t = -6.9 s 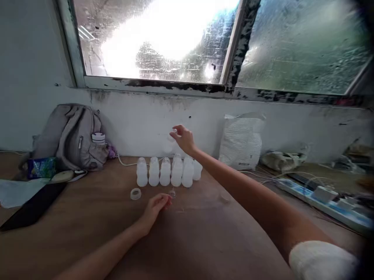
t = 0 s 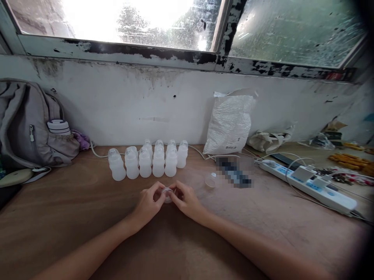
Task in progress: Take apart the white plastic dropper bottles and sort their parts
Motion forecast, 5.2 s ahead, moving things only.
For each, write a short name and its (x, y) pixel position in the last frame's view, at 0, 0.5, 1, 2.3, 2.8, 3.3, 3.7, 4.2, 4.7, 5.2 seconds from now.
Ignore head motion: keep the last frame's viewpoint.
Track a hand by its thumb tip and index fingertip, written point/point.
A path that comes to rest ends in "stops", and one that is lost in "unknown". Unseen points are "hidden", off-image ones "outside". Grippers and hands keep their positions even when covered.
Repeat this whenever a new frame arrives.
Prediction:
clear silicone nipple: (167, 195) (168, 192) (167, 192) (168, 198) (167, 199) (166, 197) (167, 190) (167, 192) (174, 187) (175, 188)
left hand: (165, 192)/(168, 193) (165, 196)/(168, 189) (165, 197)/(168, 190) (166, 195)/(166, 195) (164, 197)/(167, 196) (164, 194)/(163, 194) (167, 189)/(164, 183) (168, 192)/(168, 186) (139, 138)/(139, 139) (128, 140)/(128, 139)
right hand: (169, 193)/(169, 194) (172, 193)/(170, 186) (172, 198)/(170, 189) (170, 195)/(172, 195) (171, 198)/(171, 196) (172, 195)/(170, 195) (173, 183)/(170, 184) (171, 187)/(172, 193) (176, 178)/(180, 189) (177, 179)/(180, 190)

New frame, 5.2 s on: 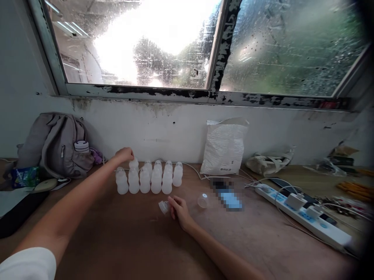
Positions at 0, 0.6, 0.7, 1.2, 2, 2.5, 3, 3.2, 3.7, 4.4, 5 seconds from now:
translucent screw collar ring: (163, 207) (171, 204) (169, 211) (172, 216) (174, 217) (179, 216) (174, 215) (176, 214) (175, 211) (178, 213) (180, 217)
clear silicone nipple: (167, 205) (175, 204) (174, 209) (177, 215) (176, 213) (181, 212) (175, 210) (178, 209) (179, 206) (182, 208) (185, 212)
white plastic bottle body: (134, 166) (157, 205) (155, 219) (161, 230) (169, 237) (170, 240) (170, 233) (169, 232) (167, 230) (169, 225) (169, 220)
left hand: (133, 160)/(134, 159) (155, 192)/(154, 193) (158, 202)/(156, 203) (156, 210)/(162, 212) (172, 217)/(171, 207) (177, 232)/(170, 201) (176, 245)/(177, 218) (174, 235)/(175, 222) (168, 228)/(174, 225) (176, 234)/(173, 214) (176, 233)/(171, 212)
right hand: (170, 196)/(172, 207) (175, 200)/(177, 201) (175, 204)/(177, 204) (180, 209)/(180, 211) (175, 220)/(176, 209) (179, 215)/(182, 205) (171, 221)/(172, 207) (180, 213)/(174, 207) (182, 215)/(177, 206) (179, 214)/(176, 209) (180, 211)/(177, 209)

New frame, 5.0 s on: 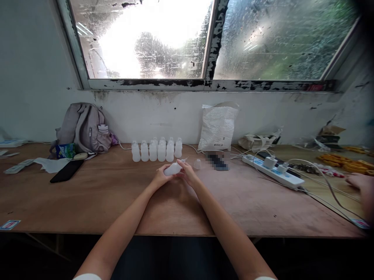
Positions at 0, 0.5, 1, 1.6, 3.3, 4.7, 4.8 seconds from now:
white plastic bottle body: (172, 170) (168, 168) (173, 173) (177, 174) (180, 177) (173, 170) (175, 171)
left hand: (176, 175)/(173, 166) (172, 171)/(170, 166) (177, 174)/(177, 170) (182, 185)/(182, 173) (184, 184)/(184, 179) (178, 177)/(173, 169) (179, 178)/(175, 169)
right hand: (178, 161)/(177, 162) (179, 162)/(177, 160) (178, 160)/(175, 161) (176, 161)/(177, 162) (178, 163)/(181, 160) (190, 164)/(194, 158) (191, 159)/(195, 155)

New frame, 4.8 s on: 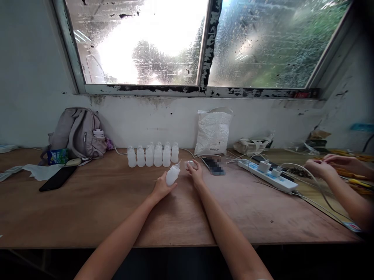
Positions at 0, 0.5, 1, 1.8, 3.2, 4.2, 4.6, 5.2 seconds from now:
translucent screw collar ring: (176, 169) (178, 167) (179, 168) (176, 178) hidden (170, 174) (169, 175) (149, 136)
clear silicone nipple: (178, 165) (180, 163) (182, 164) (180, 179) hidden (174, 171) (173, 173) (151, 130)
clear dome cap: (189, 166) (182, 161) (181, 164) (180, 179) hidden (174, 171) (173, 173) (151, 130)
white plastic bottle body: (172, 177) (172, 177) (173, 176) (165, 179) hidden (161, 181) (161, 180) (146, 146)
left hand: (176, 184)/(171, 175) (177, 184)/(171, 173) (177, 181)/(172, 171) (169, 179)/(163, 174) unknown
right hand: (187, 164)/(191, 160) (183, 164)/(182, 157) (185, 160)/(177, 160) (177, 172)/(175, 174) unknown

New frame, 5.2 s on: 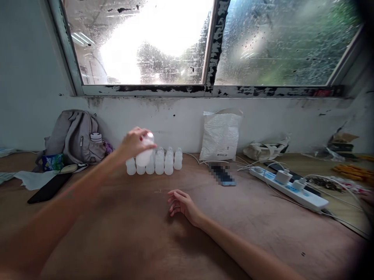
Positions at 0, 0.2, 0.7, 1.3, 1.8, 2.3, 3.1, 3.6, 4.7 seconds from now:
translucent screw collar ring: (147, 143) (135, 118) (141, 149) stops
clear silicone nipple: (150, 137) (133, 112) hidden hidden hidden hidden hidden hidden hidden
clear dome cap: (150, 137) (133, 112) (140, 145) (142, 147) stops
white plastic bottle body: (144, 156) (138, 129) (142, 155) stops
white plastic bottle with clear cap: (169, 164) (169, 164) (169, 164) (169, 164) (169, 164) (169, 164) (169, 164) (172, 169) (171, 204)
left hand: (156, 147)/(153, 137) (141, 120)/(135, 112) (147, 147)/(144, 142) (147, 147)/(145, 144) (166, 196)/(170, 192) (162, 197)/(165, 194) (162, 196)/(165, 195) (160, 193)/(164, 186) (170, 215)/(171, 205)
right hand: (175, 193)/(170, 195) (174, 193)/(169, 195) (174, 193)/(169, 198) (174, 192)/(169, 198) (209, 178)/(210, 171) (205, 177)/(204, 174) (181, 169)/(179, 163) (174, 165)/(177, 160) (184, 189)/(189, 200)

